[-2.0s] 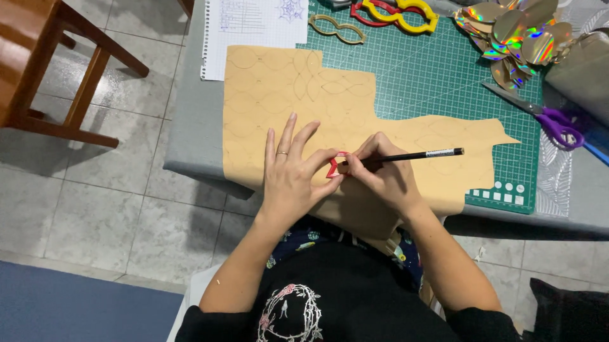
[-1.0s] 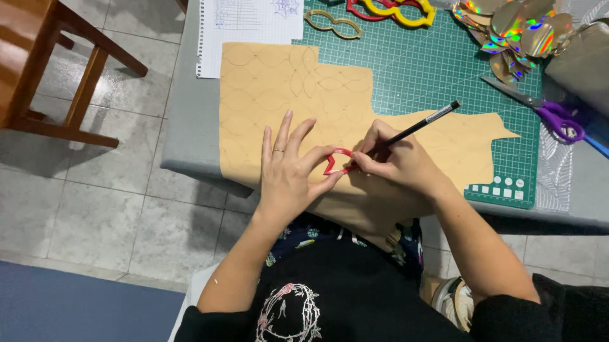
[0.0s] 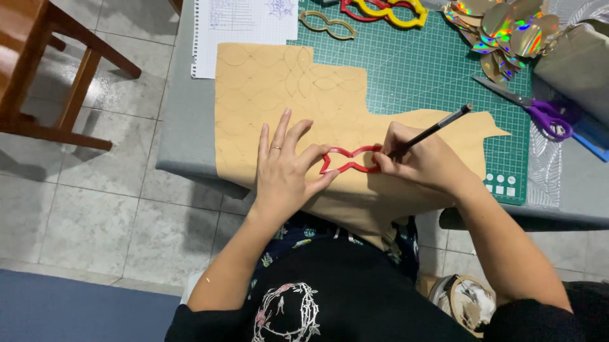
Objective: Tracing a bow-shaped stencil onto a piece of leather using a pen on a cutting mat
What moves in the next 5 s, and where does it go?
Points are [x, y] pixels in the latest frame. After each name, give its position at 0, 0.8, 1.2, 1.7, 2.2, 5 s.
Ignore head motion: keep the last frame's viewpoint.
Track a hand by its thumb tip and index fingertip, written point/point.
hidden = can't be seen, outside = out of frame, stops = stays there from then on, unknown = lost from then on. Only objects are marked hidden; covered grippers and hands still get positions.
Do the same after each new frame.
black pencil: [424, 134] [392, 162] [413, 159] [432, 142] [433, 165] [414, 75]
red bow stencil with notched ends: [351, 160] [331, 163] [349, 160] [352, 159] [352, 160] [418, 42]
right hand: [376, 158]/[388, 151] [336, 159]/[346, 155] [357, 160]/[369, 157] [381, 152]/[393, 144] [379, 154]/[396, 156] [430, 42]/[414, 27]

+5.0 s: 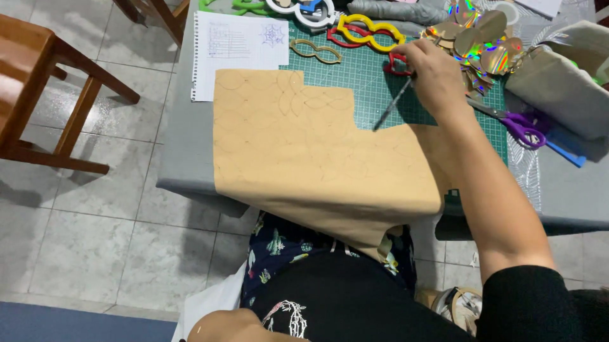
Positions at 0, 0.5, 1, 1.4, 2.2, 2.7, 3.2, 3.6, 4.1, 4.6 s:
black pencil: [400, 94] [400, 62] [402, 62] [398, 61] [559, 145] [491, 208] [479, 165] [515, 159] [527, 136] [501, 168]
red bow stencil with rounded loops: [364, 37] [364, 37] [364, 37] [363, 44] [516, 94] [446, 179] [450, 175] [450, 175] [450, 175] [457, 145]
yellow bow stencil: [370, 32] [373, 26] [379, 28] stops
tan leather sheet: [328, 159] [328, 159] [328, 159] [328, 159] [328, 159] [328, 159] [336, 160] [342, 144] [353, 131] [349, 132]
right hand: [413, 65]/[397, 51] [392, 37]/[397, 32] [391, 41]/[397, 36] [380, 56]/[384, 26] [522, 107]/[505, 108] [459, 205]/[462, 171] [464, 157]/[474, 128] [489, 142]/[498, 133] [492, 125]/[513, 107] [473, 164]/[474, 147]

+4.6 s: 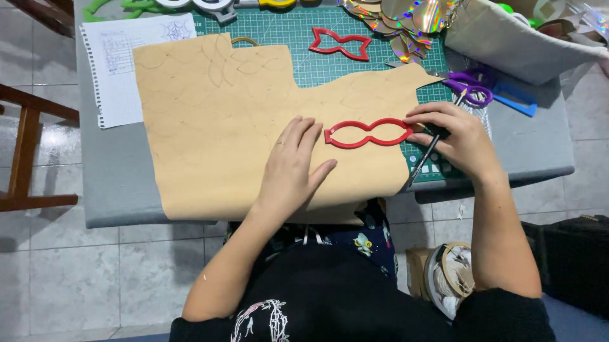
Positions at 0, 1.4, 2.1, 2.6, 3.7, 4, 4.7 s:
left hand: [334, 162]/[320, 127] [346, 153]/[335, 131] [349, 158]/[336, 136] [341, 149]/[332, 126] [345, 153]/[333, 131] stops

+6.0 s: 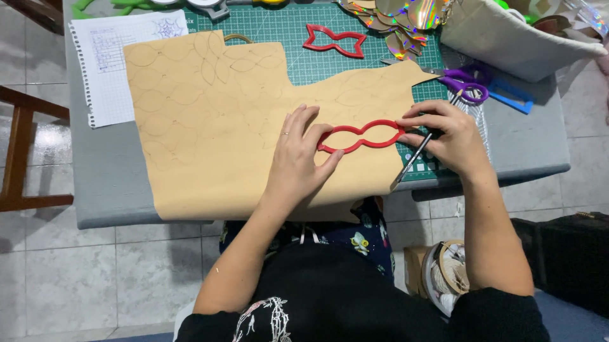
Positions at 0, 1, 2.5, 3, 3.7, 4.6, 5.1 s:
black pencil: [429, 136] [424, 137] [425, 140] [398, 126] [377, 128] [390, 93] [399, 84]
left hand: [342, 152]/[330, 130] [335, 146]/[325, 121] [342, 151]/[332, 127] [339, 153]/[332, 129] [330, 149]/[331, 128] [340, 152]/[331, 128] [342, 151]/[330, 128]
right hand: [398, 138]/[400, 124] [393, 136]/[398, 117] [396, 137]/[400, 121] [366, 132]/[379, 118] [332, 135]/[345, 131] [348, 137]/[358, 127] [357, 121]/[365, 115]

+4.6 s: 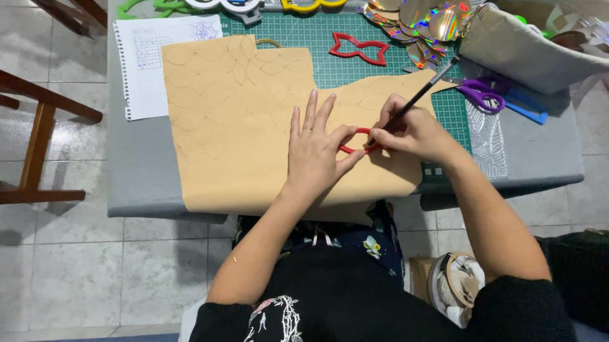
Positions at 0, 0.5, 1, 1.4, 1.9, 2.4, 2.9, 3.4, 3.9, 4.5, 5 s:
black pencil: [414, 100] [423, 91] [427, 90] [449, 91] [422, 116] [408, 130] [415, 129] [441, 136] [457, 115] [483, 120] [453, 130]
right hand: [371, 140]/[381, 131] [380, 126]/[388, 120] [386, 123]/[394, 120] [401, 110]/[409, 104] [372, 135]/[390, 124] [361, 141]/[375, 133] [368, 134]/[380, 129] [391, 134]/[406, 134] [400, 125]/[415, 124] [426, 128]/[441, 128] [398, 135]/[413, 134]

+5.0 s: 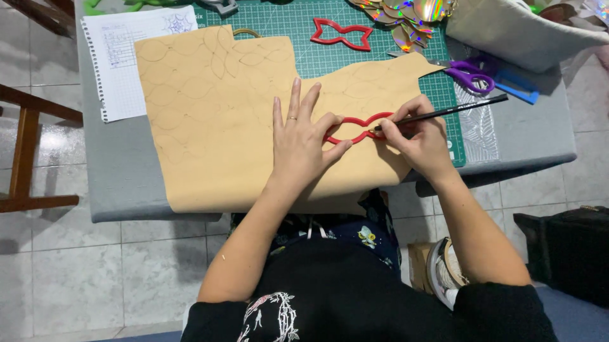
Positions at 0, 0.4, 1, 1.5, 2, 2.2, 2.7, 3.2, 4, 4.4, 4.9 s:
black pencil: [440, 113] [444, 105] [464, 93] [510, 154] [501, 190] [485, 190] [443, 180] [434, 160] stops
red bow stencil with rounded loops: [365, 128] [365, 128] [366, 128] [310, 96] [185, 122] [272, 144] [367, 150] [364, 142] [364, 147] stops
left hand: [350, 144]/[340, 122] [351, 145]/[340, 122] [350, 144]/[340, 122] [295, 120]/[280, 95] [172, 153]/[154, 133] [254, 165]/[239, 139] [353, 168]/[341, 139] [351, 161]/[338, 133] [350, 163]/[338, 137] stops
right hand: [384, 122]/[400, 120] [386, 124]/[400, 119] [409, 115]/[423, 111] [469, 136]/[483, 140] [462, 165]/[472, 166] [441, 162]/[449, 164] [425, 144]/[422, 133] [403, 144]/[405, 129] stops

